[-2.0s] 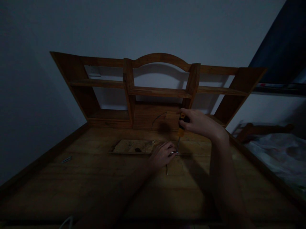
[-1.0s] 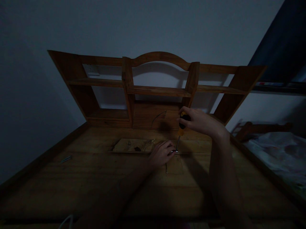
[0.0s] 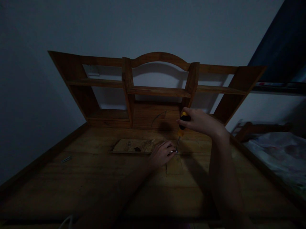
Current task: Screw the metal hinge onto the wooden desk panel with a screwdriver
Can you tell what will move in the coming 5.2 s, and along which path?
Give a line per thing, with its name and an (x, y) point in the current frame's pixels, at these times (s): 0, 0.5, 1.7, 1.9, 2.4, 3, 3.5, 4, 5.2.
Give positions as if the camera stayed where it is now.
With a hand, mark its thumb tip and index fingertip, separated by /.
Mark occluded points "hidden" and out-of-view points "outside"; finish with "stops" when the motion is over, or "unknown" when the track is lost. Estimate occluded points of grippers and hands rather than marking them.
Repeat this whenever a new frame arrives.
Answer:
yellow and black screwdriver: (181, 130) (182, 130) (181, 131) (182, 131) (181, 130) (183, 131) (183, 130) (185, 122) (217, 99)
right hand: (179, 121)/(183, 118) (180, 123)/(183, 118) (179, 121)/(182, 118) (181, 122)/(181, 119) (181, 122)/(179, 116) (179, 120)/(182, 117) (180, 122)/(180, 117) (184, 114)/(184, 107) (225, 89)/(233, 72)

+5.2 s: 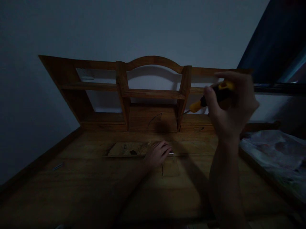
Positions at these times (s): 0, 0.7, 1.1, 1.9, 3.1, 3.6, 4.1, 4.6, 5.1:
yellow and black screwdriver: (201, 104) (225, 156) (223, 164) (221, 174) stops
thin wood scrap: hidden hidden hidden hidden (179, 148) (186, 166) (187, 166) (181, 165) hidden
left hand: (170, 150)/(173, 148) (169, 150)/(171, 151) (172, 156)/(173, 152) (161, 146)/(163, 144) (164, 155)/(167, 147) (165, 156)/(167, 148) (164, 155)/(166, 150) (164, 153)/(166, 151) (160, 153)/(168, 152)
right hand: (211, 93)/(217, 78) (247, 157)/(242, 153) unknown

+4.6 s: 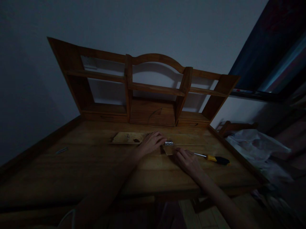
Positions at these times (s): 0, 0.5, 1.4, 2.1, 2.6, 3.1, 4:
left hand: (165, 140)/(166, 139) (161, 141)/(168, 140) (160, 140)/(168, 139) (161, 145)/(166, 143) (161, 146)/(167, 144) stops
right hand: (178, 156)/(174, 155) (178, 156)/(176, 157) (177, 158)/(174, 158) (176, 157)/(175, 158) (177, 157)/(173, 157) (177, 157)/(174, 157) (174, 139)/(175, 149)

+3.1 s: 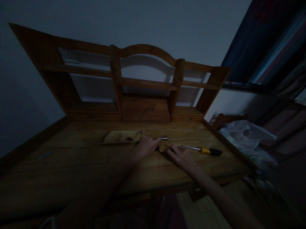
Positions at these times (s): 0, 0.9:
right hand: (172, 152)/(169, 152) (168, 134)/(170, 144)

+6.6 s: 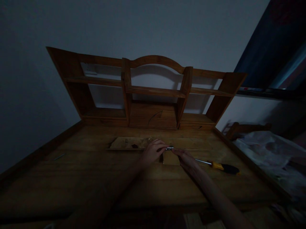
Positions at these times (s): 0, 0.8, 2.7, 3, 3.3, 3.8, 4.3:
yellow and black screwdriver: (218, 166) (218, 166) (218, 166) (214, 165) (222, 141) (178, 129) (181, 128)
left hand: (167, 148)/(170, 148) (164, 149)/(170, 146) (161, 152)/(163, 152) (161, 151)/(162, 152) (161, 152)/(163, 151) (163, 153)/(163, 152) (162, 153)/(162, 154)
right hand: (172, 150)/(171, 151) (173, 150)/(171, 151) (226, 171)/(223, 161) (229, 171)/(224, 164) (223, 137)/(220, 128) (182, 124)/(182, 119) (182, 123)/(183, 120)

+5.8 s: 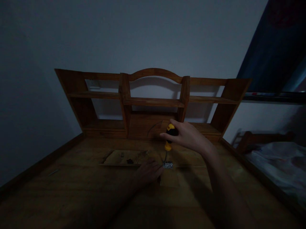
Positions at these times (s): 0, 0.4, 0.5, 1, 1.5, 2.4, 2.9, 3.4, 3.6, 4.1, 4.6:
right hand: (163, 135)/(172, 132) (164, 132)/(166, 130) (166, 134)/(163, 129) (169, 132)/(165, 128) (168, 131)/(164, 129) (166, 130)/(167, 130) (166, 130)/(167, 128) (168, 131)/(166, 128) (166, 131)/(167, 128) (167, 133)/(166, 129) (168, 133)/(165, 128)

